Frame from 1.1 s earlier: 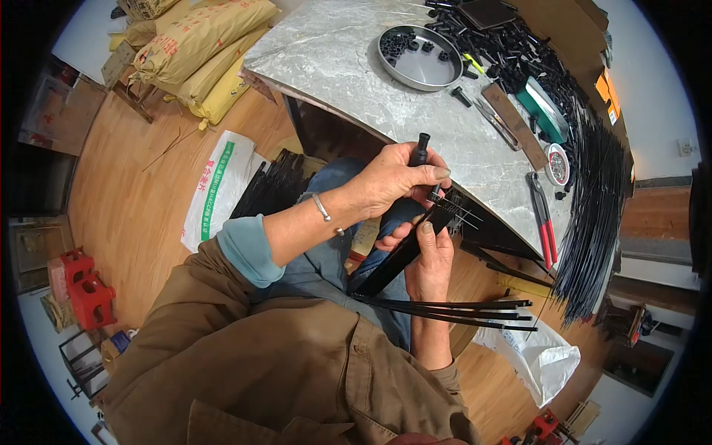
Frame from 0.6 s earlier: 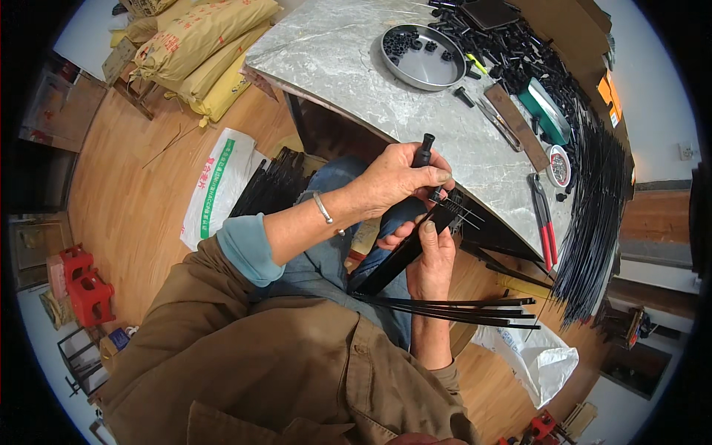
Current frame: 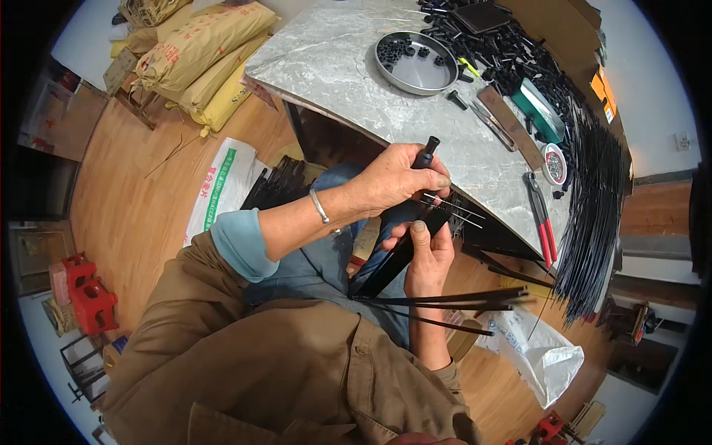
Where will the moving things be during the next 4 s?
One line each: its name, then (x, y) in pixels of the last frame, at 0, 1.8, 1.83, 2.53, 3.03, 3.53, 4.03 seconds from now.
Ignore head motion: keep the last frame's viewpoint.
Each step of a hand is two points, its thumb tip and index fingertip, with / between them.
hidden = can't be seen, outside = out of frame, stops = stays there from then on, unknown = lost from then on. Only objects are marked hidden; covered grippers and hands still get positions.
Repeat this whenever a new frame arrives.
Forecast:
bundle of black umbrella ribs threaded on wire: (395, 261) (397, 262) (398, 262) (399, 250) (401, 253) (410, 259) (401, 266)
black plastic umbrella runner: (425, 158) (401, 186) (399, 186) (392, 182) (398, 187) (401, 202) (461, 179)
left hand: (446, 180)/(446, 179) (434, 211)/(427, 197) (433, 209)/(427, 195) (421, 198)/(423, 190) (429, 203)/(430, 198) (433, 217)/(430, 212) (472, 157)/(475, 186)
right hand: (422, 220)/(416, 216) (425, 221)/(422, 210) (427, 220)/(424, 209) (409, 222)/(396, 222) (410, 228)/(393, 227) (422, 227)/(429, 206) (428, 219)/(432, 206)

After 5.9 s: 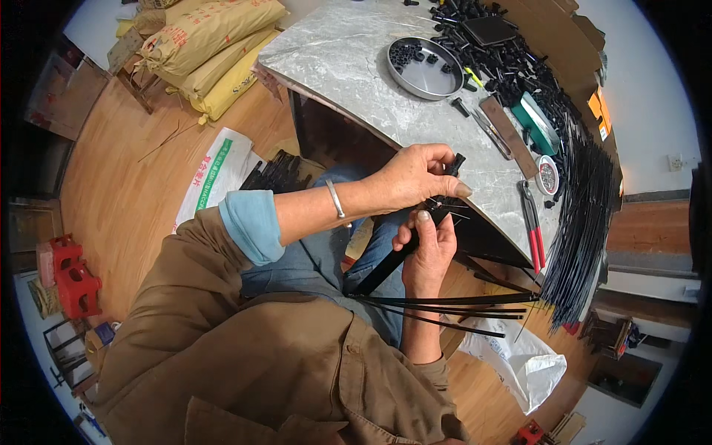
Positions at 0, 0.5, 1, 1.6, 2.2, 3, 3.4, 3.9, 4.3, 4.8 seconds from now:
bundle of black umbrella ribs threaded on wire: (394, 260) (394, 260) (398, 254) (405, 252) (409, 262) (412, 245) (410, 245) (409, 251) stops
black plastic umbrella runner: (451, 174) (450, 178) (452, 176) (444, 185) (451, 198) (469, 186) (466, 182) (463, 190) (460, 182) (461, 190)
left hand: (467, 191)/(458, 184) (466, 174)/(455, 188) (455, 179)/(448, 176) (429, 219)/(437, 202) (436, 233)/(443, 215) (450, 213)/(448, 192) (451, 209)/(452, 192) (444, 216)/(449, 197) (449, 211)/(447, 198) (452, 218)/(453, 201)
right hand: (424, 211)/(421, 210) (430, 213)/(426, 204) (427, 212)/(423, 199) (417, 225)/(410, 224) (431, 237)/(414, 217) (439, 209)/(445, 195) (435, 209)/(449, 198) (432, 222)/(426, 219) (422, 214)/(425, 227) (427, 224)/(425, 232)

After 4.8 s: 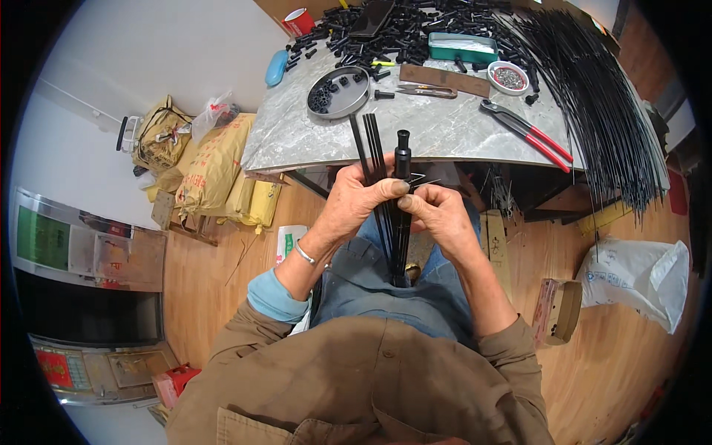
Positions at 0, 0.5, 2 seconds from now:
left hand: (402, 183)/(406, 169) (399, 184)/(406, 175) (398, 168)/(411, 174)
right hand: (397, 201)/(408, 210) (396, 203)/(407, 210) (420, 190)/(421, 196)

